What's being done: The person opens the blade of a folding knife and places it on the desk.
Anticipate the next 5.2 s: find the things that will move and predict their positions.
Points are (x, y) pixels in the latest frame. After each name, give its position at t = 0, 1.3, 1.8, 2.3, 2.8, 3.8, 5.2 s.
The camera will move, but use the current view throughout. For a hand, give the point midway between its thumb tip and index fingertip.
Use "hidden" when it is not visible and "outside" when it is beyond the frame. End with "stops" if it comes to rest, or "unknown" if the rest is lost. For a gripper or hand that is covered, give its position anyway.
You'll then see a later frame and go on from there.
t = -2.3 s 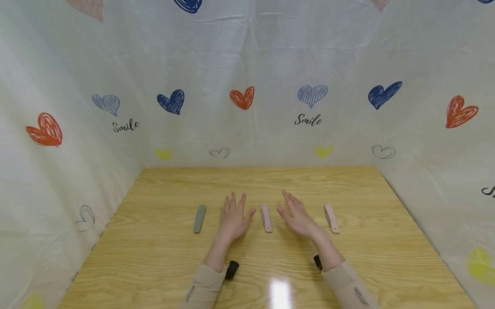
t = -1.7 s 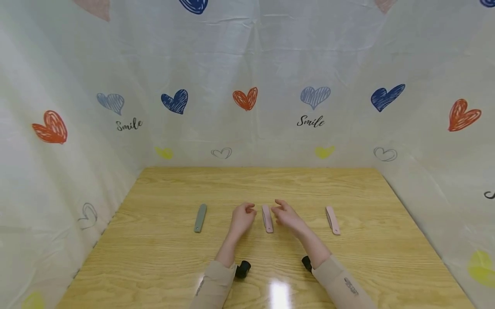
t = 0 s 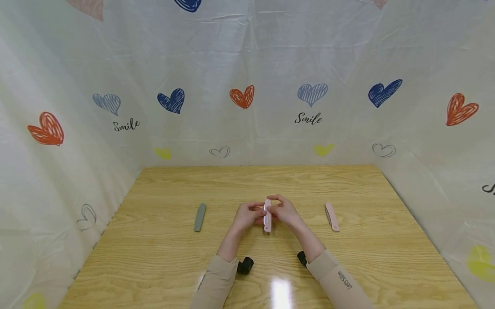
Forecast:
pink folding knife: (268, 215) (268, 215) (269, 216) (268, 214) (267, 209) (266, 199) (268, 193)
left hand: (264, 210) (259, 206) (257, 204) (251, 200) (247, 199) (243, 199) (244, 196)
right hand: (266, 205) (270, 201) (273, 200) (278, 199) (282, 197) (286, 196) (288, 194)

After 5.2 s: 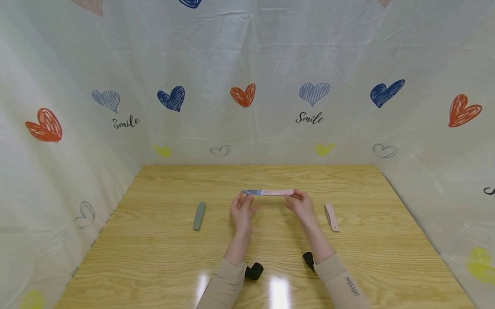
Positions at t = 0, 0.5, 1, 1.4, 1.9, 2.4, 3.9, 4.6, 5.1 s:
pink folding knife: (268, 192) (267, 196) (267, 201) stops
green folding knife: (200, 215) (200, 215) (200, 215) (200, 215) (200, 215) (200, 215) (200, 215) (202, 218) (221, 213)
left hand: (243, 195) (245, 200) (245, 205) (246, 206) (245, 206) (238, 205) (188, 217) (193, 220) (213, 211)
right hand: (288, 194) (286, 199) (286, 205) (286, 206) (284, 208) (274, 205) (205, 217) (204, 216) (218, 207)

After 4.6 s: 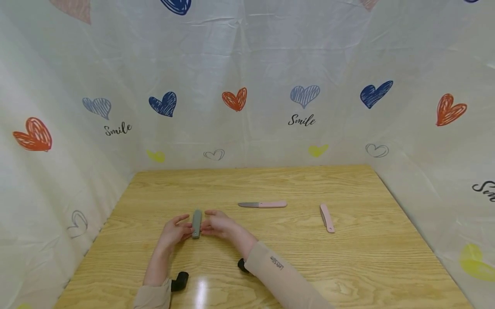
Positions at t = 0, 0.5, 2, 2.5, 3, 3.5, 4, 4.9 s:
green folding knife: (196, 223) (215, 217) (259, 223) stops
left hand: (187, 225) (207, 215) (254, 215) (253, 214) (251, 214) (251, 214) (250, 212) (242, 206)
right hand: (199, 221) (212, 212) (255, 212) (256, 212) (258, 211) (259, 210) (260, 209) (269, 205)

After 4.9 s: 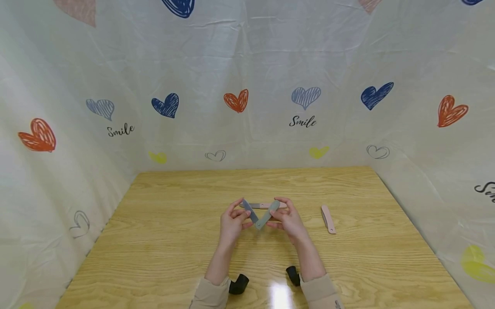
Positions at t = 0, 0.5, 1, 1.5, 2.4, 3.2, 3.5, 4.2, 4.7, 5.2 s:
green folding knife: (261, 223) (261, 219) (260, 212) (259, 208) (260, 205) (262, 206) (262, 209) (263, 214) stops
left hand: (244, 207) (240, 206) (235, 206) (234, 206) (234, 206) (235, 211) (236, 217) (237, 220) stops
right hand: (271, 206) (275, 204) (277, 203) (280, 205) (281, 204) (285, 208) (287, 212) (287, 217) (284, 218) (281, 221)

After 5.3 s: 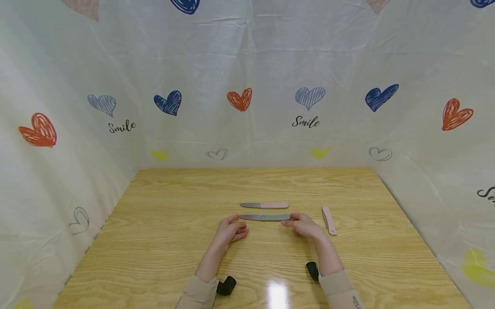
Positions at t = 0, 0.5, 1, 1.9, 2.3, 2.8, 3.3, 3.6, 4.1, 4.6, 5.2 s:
pink folding knife: (329, 221) (329, 221) (329, 221) (329, 221) (329, 221) (329, 220) (330, 224) (330, 222) (317, 214) (290, 217) (270, 222)
left hand: (239, 222) (243, 218) (267, 213) (312, 205) (322, 216) (323, 216) (326, 221) (327, 216) (314, 207) (287, 210) (266, 214)
right hand: (283, 221) (285, 216) (300, 209) (338, 209) (339, 215) (338, 217) (335, 220) (332, 216) (317, 205) (288, 208) (268, 211)

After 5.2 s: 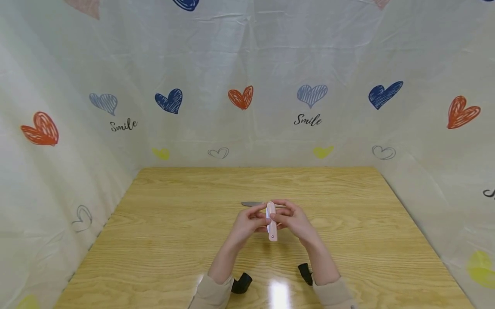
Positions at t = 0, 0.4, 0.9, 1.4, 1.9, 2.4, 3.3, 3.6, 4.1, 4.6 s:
pink folding knife: (271, 221) (271, 222) (272, 221) (270, 221) (271, 222) (272, 225) (268, 217) (267, 214) (266, 207) (267, 205)
left hand: (267, 213) (266, 214) (265, 213) (264, 212) (263, 212) (261, 211) (247, 205) (243, 205) stops
right hand: (269, 210) (268, 209) (270, 208) (272, 207) (273, 208) (276, 208) (286, 204) (287, 204) (291, 203) (291, 205)

